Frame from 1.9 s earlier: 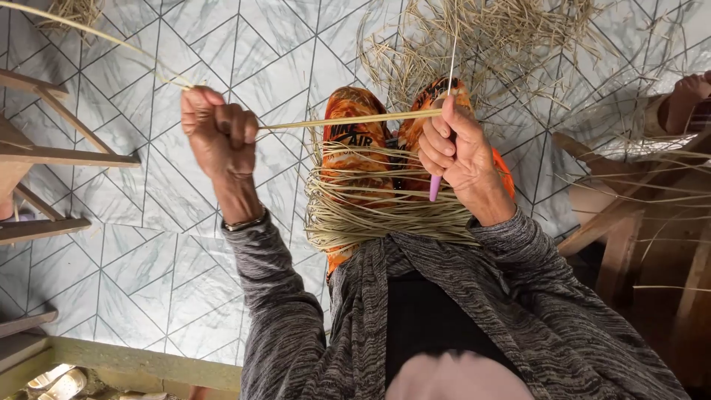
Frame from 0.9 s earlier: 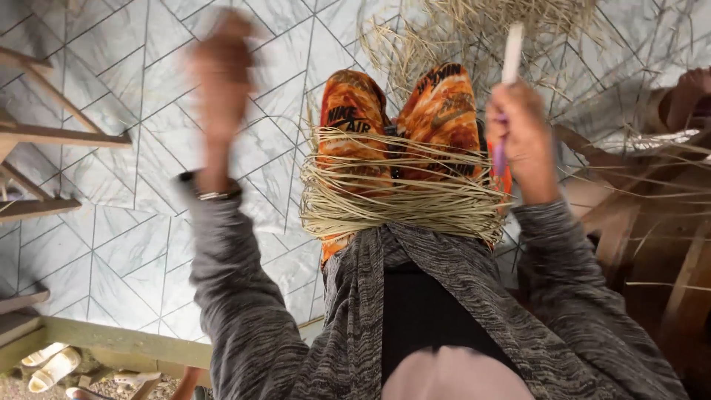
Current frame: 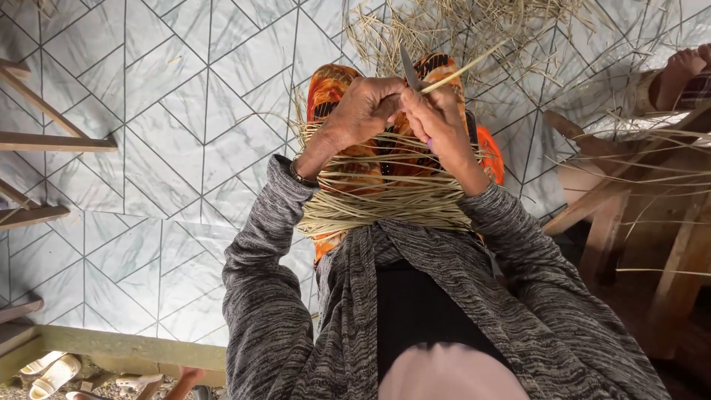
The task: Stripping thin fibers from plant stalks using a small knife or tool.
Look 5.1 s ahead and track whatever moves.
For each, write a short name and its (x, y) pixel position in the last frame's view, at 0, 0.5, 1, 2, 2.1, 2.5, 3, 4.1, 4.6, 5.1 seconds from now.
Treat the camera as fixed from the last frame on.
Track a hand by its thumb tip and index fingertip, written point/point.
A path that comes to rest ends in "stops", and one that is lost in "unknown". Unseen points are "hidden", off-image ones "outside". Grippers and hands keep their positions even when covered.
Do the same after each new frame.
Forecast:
small knife with purple handle: (418, 96) (433, 75) (424, 68) (428, 149) (434, 160) (586, 271) (402, 139) (440, 115) (469, 110) (424, 114)
long pale plant strip: (428, 88) (424, 65) (435, 66) (430, 146) (430, 156) (398, 122) (323, 42) (303, 112) (290, 99) (434, 99)
left hand: (401, 100)/(403, 109) (414, 76)/(418, 80) (411, 33)/(411, 31) outside outside unknown
right hand: (410, 94)/(407, 107) (423, 69)/(411, 60) (407, 70)/(411, 68) (409, 156)/(420, 171) (417, 172)/(433, 187) (593, 273)/(564, 267) (401, 120)/(400, 142) (448, 96)/(446, 131) (473, 95)/(470, 133) (419, 113)/(416, 137)

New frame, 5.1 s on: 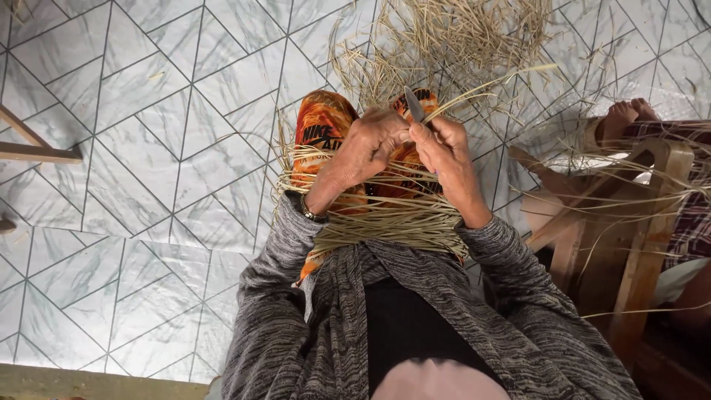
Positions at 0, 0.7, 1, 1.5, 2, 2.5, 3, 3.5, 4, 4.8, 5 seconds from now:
small knife with purple handle: (423, 127) (464, 179) (597, 148) (473, 130) (501, 114) (523, 88) (436, 129) (448, 126) (444, 130) (443, 110) (443, 106)
long pale plant strip: (433, 113) (414, 189) (333, 162) (400, 126) (427, 143) (434, 135) (407, 141) (412, 140) (420, 136) (450, 98) (452, 101)
left hand: (404, 130)/(410, 140) (375, 200)/(372, 221) (306, 187)/(310, 184) (379, 156)/(393, 158) (401, 169)/(412, 170) (404, 170)/(413, 168) (393, 164)/(404, 169) (395, 165)/(405, 170) (399, 146)/(410, 151) (426, 115)/(435, 128) (427, 116)/(439, 125)
right hand: (420, 125)/(415, 147) (470, 162)/(472, 195) (650, 106)/(621, 126) (479, 106)/(462, 106) (470, 114)/(454, 100) (482, 80)/(478, 82) (436, 113)/(421, 120) (449, 104)/(413, 119) (440, 114)/(439, 146) (427, 105)/(437, 130) (433, 109)/(431, 129)

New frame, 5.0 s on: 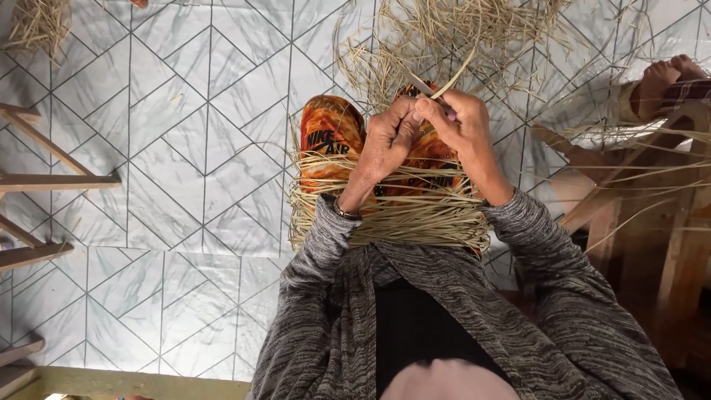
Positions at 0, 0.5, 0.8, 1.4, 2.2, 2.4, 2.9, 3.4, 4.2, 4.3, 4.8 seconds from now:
small knife with purple handle: (433, 96) (434, 105) (461, 96) (479, 135) (412, 140) (403, 154) (426, 138) (480, 118) (530, 175) (543, 187) (611, 226)
long pale plant strip: (442, 90) (435, 95) (437, 115) (400, 106) (377, 144) (376, 149) (376, 162) (356, 160) (367, 218) (255, 249) hidden
left hand: (417, 109)/(430, 117) (419, 110)/(427, 127) (421, 132)/(422, 137) (388, 125)/(395, 122) (396, 163)/(406, 166) (389, 165)/(399, 174) (334, 161)/(353, 173) (244, 192)/(237, 197) (193, 249)/(185, 248) (198, 246)/(192, 247) (224, 229)/(228, 222)
right hand: (422, 101)/(425, 120) (433, 109)/(425, 121) (460, 94)/(468, 118) (470, 118)/(472, 135) (411, 125)/(411, 151) (402, 139)/(411, 170) (431, 124)/(433, 156) (487, 109)/(485, 132) (527, 167)/(541, 187) (540, 182)/(554, 195) (622, 197)/(617, 198)

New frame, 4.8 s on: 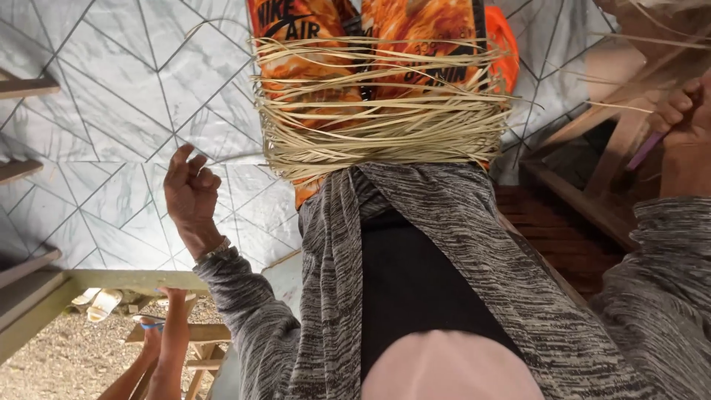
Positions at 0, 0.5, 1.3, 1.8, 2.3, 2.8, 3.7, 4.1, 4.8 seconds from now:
small knife with purple handle: (669, 122) (486, 55) (447, 50) (425, 55) (403, 22) (400, 6) (485, 51) (481, 14) (522, 45)
long pale plant strip: hidden (435, 57) (367, 38) (343, 13) (367, 23) (419, 16) (401, 42) (441, 5) outside
left hand: (181, 160)/(184, 151) (214, 117)/(191, 99) (391, 52)/(397, 45) (330, 15)/(339, 21) (330, 14)/(342, 21) outside outside (396, 4)/outside outside
right hand: (698, 82)/(692, 84) (459, 69)/(458, 60) (416, 64)/(422, 48) (413, 78)/(418, 81) (358, 43)/(390, 14) (398, 13)/(402, 31) (514, 27)/(489, 76) outside/(478, 38) outside/(540, 37)

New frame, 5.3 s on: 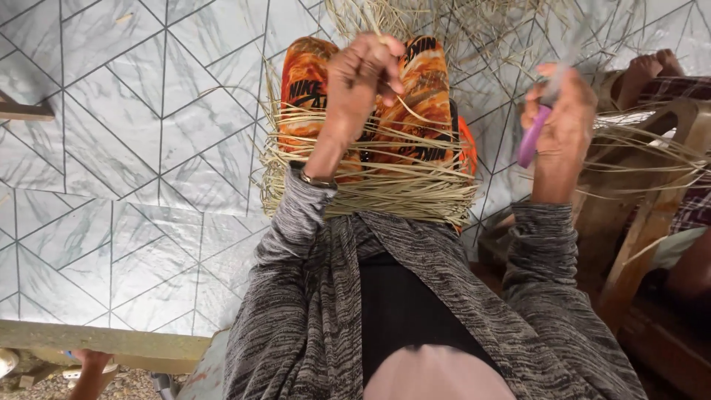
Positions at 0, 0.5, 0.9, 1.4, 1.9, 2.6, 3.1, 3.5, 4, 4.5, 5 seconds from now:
small knife with purple handle: (549, 94) (439, 76) (447, 70) (473, 144) (440, 109) (445, 99) (443, 103) (440, 101) (457, 122) (450, 137) (515, 105)
long pale plant strip: (391, 80) (432, 65) (449, 50) (489, 109) (388, 57) (433, 63) (442, 81) (438, 80) (458, 94) (420, 127) (466, 19)
left hand: (383, 52)/(397, 51) (423, 88)/(434, 90) (424, 91)/(444, 73) (374, 46)/(384, 45) (389, 58)/(398, 60) (433, 107)/(436, 99) (431, 106)/(432, 108) (432, 108)/(435, 109) (429, 109)/(444, 91) (468, 72)/(472, 65) outside/(448, 2)
right hand: (568, 70)/(542, 66) (441, 70)/(438, 98) (445, 69)/(442, 94) (459, 140)/(471, 169) (435, 110)/(432, 130) (441, 99)/(443, 124) (440, 99)/(440, 130) (439, 96)/(446, 131) (457, 112)/(465, 139) (424, 142)/(446, 150) (486, 98)/(506, 103)

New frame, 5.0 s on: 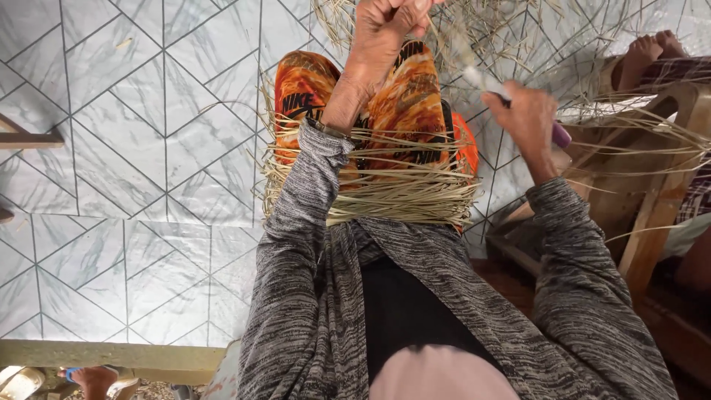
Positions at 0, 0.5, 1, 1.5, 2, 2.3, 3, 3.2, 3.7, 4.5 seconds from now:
small knife with purple handle: (511, 106) (477, 93) (473, 76) (460, 72) (425, 64) (411, 32) (416, 34) (423, 36) (420, 56) (408, 125)
long pale plant strip: (450, 28) (446, 40) (431, 42) (391, 39) (400, 45) (412, 46) (408, 45) (415, 45) (446, 70) (428, 128)
left hand: (424, 7)/(432, 13) (438, 34)/(440, 19) (408, 31)/(412, 34) (368, 29)/(371, 36) (384, 42)/(383, 50) (403, 50)/(405, 53) (400, 48)/(403, 53) (380, 35)/(399, 38) outside/(373, 16) outside/(351, 11)
right hand: (482, 100)/(502, 104) (469, 83)/(455, 84) (486, 55)/(459, 77) (475, 55)/(447, 65) (428, 72)/(405, 67) (412, 60)/(395, 61) (399, 58)/(400, 64) (400, 61)/(406, 68) (402, 65)/(425, 78) (385, 130)/(424, 135)

